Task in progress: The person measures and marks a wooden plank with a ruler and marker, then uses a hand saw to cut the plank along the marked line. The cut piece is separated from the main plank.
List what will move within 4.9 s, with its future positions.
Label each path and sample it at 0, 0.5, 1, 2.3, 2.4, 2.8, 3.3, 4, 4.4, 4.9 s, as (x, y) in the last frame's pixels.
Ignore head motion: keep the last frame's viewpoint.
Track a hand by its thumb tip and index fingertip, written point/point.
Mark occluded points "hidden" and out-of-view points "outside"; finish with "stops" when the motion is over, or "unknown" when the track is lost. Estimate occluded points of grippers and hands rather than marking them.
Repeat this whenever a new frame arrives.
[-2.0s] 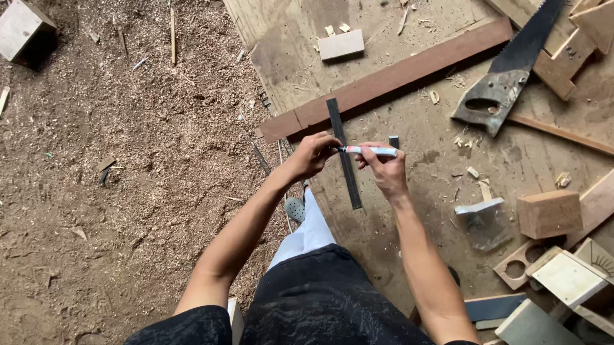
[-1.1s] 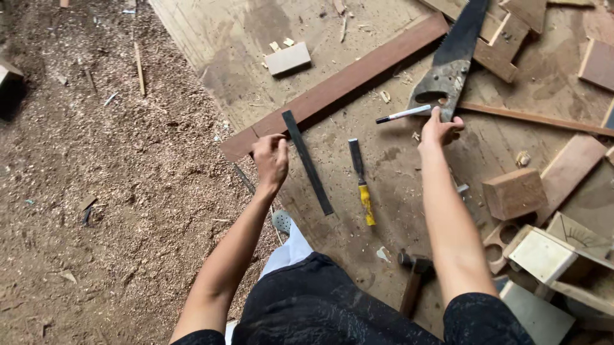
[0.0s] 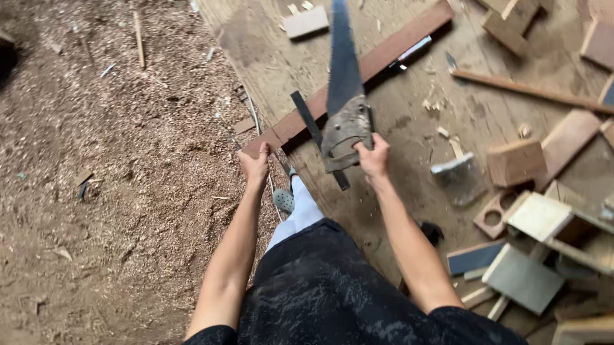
hand saw: (345, 98) (358, 107) (374, 103) stops
long reddish wooden plank: (363, 70) (381, 83) (427, 107) (427, 107) (427, 107) (427, 107) (427, 107) (427, 107) (427, 107) (427, 119)
yellow-handled chisel: (384, 155) (384, 155) (384, 155) (384, 155) (384, 155) (384, 155) (384, 155) (400, 157) (451, 155) hidden
open plywood box: (561, 230) (561, 230) (594, 257) (503, 55) (525, 39) (525, 39) (491, 39) (480, 49) stops
thick brown wooden block: (515, 163) (515, 163) (515, 163) (515, 163) (515, 163) (515, 163) (514, 63) (536, 41) stops
left hand: (267, 144)/(249, 149) (286, 151)/(252, 143) (326, 193)/(321, 178) (390, 128)/(388, 108) (393, 124)/(390, 104) (416, 132)/(424, 108) (422, 100)/(417, 85) (395, 142)/(397, 125) (355, 152)/(347, 135) (351, 161)/(335, 140)
right hand: (357, 144)/(361, 142) (366, 163)/(374, 157) (517, 224)/(543, 233) (430, 119)/(430, 104) (421, 120)/(434, 95) (465, 177)/(521, 151) (452, 97)/(508, 56) (375, 172)/(378, 169) (421, 177)/(426, 177) (465, 96)/(473, 88)

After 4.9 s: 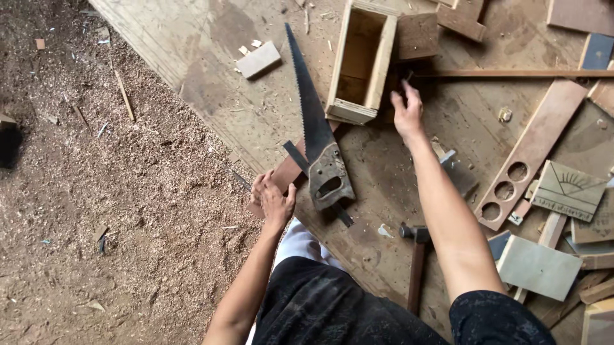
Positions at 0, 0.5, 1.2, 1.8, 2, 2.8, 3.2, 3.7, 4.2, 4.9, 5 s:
hand saw: (318, 136) (311, 151) (309, 137) (309, 137) (309, 137) (309, 137) (309, 137) (318, 139) (301, 146) (236, 201) (235, 208)
long reddish wooden plank: (300, 155) (325, 130) (319, 132) (319, 132) (319, 132) (327, 105) (336, 110) (340, 109) (322, 115) (324, 116) (327, 115)
dark metal ruler: (303, 165) (303, 165) (301, 163) (272, 174) (296, 162) (421, 129) stops
left hand: (292, 185)/(270, 169) (263, 197)/(256, 206) (295, 169)/(292, 166) (244, 137)/(250, 138) (280, 148)/(278, 140) (265, 175)/(262, 185) (267, 179)/(264, 184) (274, 176)/(267, 185) (277, 173)/(259, 172) (283, 174)/(263, 173) (285, 174)/(262, 173)
right hand: (394, 93)/(402, 82) (327, 190)/(346, 172) (334, 209)/(345, 196) (288, 192)/(300, 158) (316, 182)/(313, 180) (352, 132)/(380, 112) (349, 152)/(367, 133) (335, 175)/(357, 156) (344, 166)/(350, 147) (329, 186)/(328, 171) (325, 193)/(323, 179)

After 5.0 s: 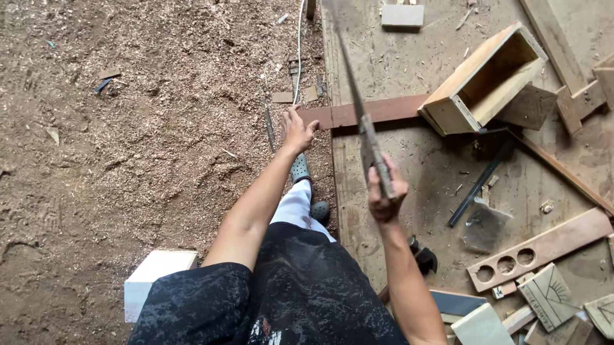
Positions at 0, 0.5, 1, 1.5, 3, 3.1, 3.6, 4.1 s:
hand saw: (363, 115) (331, 136) (330, 125) (329, 121) (331, 130) stops
left hand: (317, 122)/(297, 104) (314, 107)/(311, 111) (313, 107)/(309, 112) (312, 108)/(308, 114) (312, 104)/(306, 121) stops
right hand: (375, 166)/(379, 154) (353, 184)/(357, 169) (350, 180)/(350, 191) (345, 180)/(347, 189) (349, 186)/(349, 197) (350, 184)/(348, 195) (342, 179)/(342, 192) (346, 182)/(346, 195)

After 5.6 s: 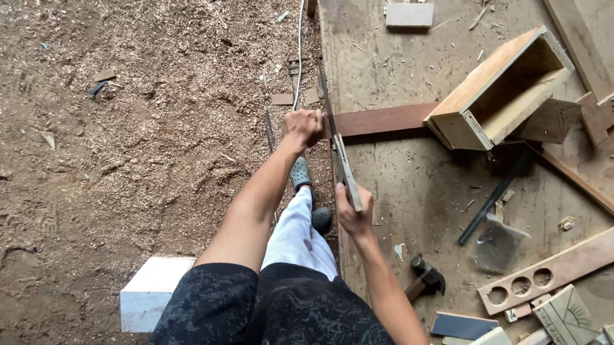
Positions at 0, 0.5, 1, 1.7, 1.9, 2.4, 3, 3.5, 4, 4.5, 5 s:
hand saw: (335, 134) (336, 144) (338, 149) (339, 164) (336, 149) (340, 166) (339, 145) (342, 153) (344, 169) (338, 142) (337, 197)
right hand: (342, 188)/(344, 202) (342, 196)/(338, 207) (342, 201)/(340, 210) (342, 209)/(340, 220) (341, 208)/(339, 219) (344, 218)/(339, 228) (341, 202)/(338, 211) (343, 212)/(340, 219) (347, 227)/(347, 237) (339, 196)/(335, 211) (337, 255)/(337, 269)

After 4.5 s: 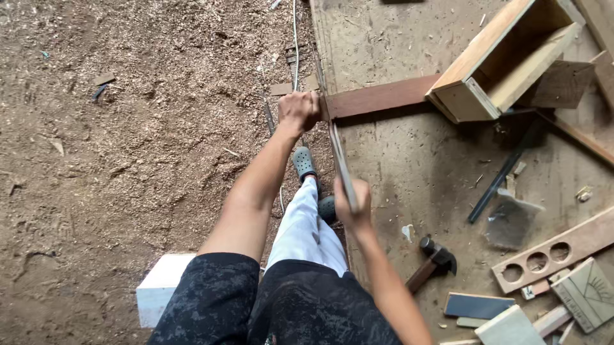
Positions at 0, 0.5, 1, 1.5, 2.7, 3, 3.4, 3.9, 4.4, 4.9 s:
hand saw: (331, 125) (337, 180) (328, 116) (327, 111) (332, 137) (331, 148) (329, 119) (335, 171) (342, 184) (344, 172)
right hand: (337, 178)/(335, 194) (341, 238)/(343, 252) (333, 167)/(331, 180) (335, 167)/(337, 181) (337, 192)/(338, 204) (337, 204)/(337, 215) (336, 175)/(335, 187) (341, 226)/(341, 239) (351, 243)/(349, 253) (355, 234)/(355, 247)

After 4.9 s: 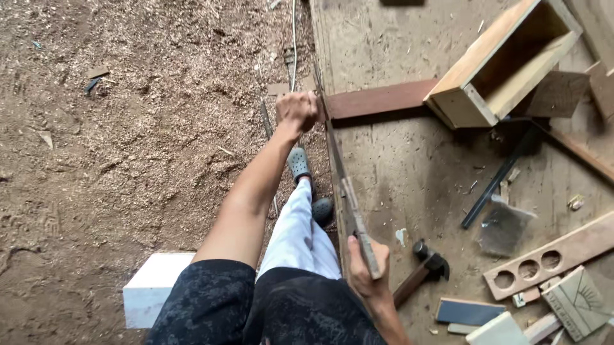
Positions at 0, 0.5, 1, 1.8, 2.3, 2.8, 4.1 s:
hand saw: (342, 174) (332, 138) (339, 172) (332, 149) (337, 176) (331, 158) (340, 182)
right hand: (352, 238)/(351, 250) (340, 191)/(335, 201) (344, 232)/(346, 244) (338, 205)/(336, 213) (345, 234)/(345, 243) (338, 206)/(339, 214) (351, 240)/(351, 247)

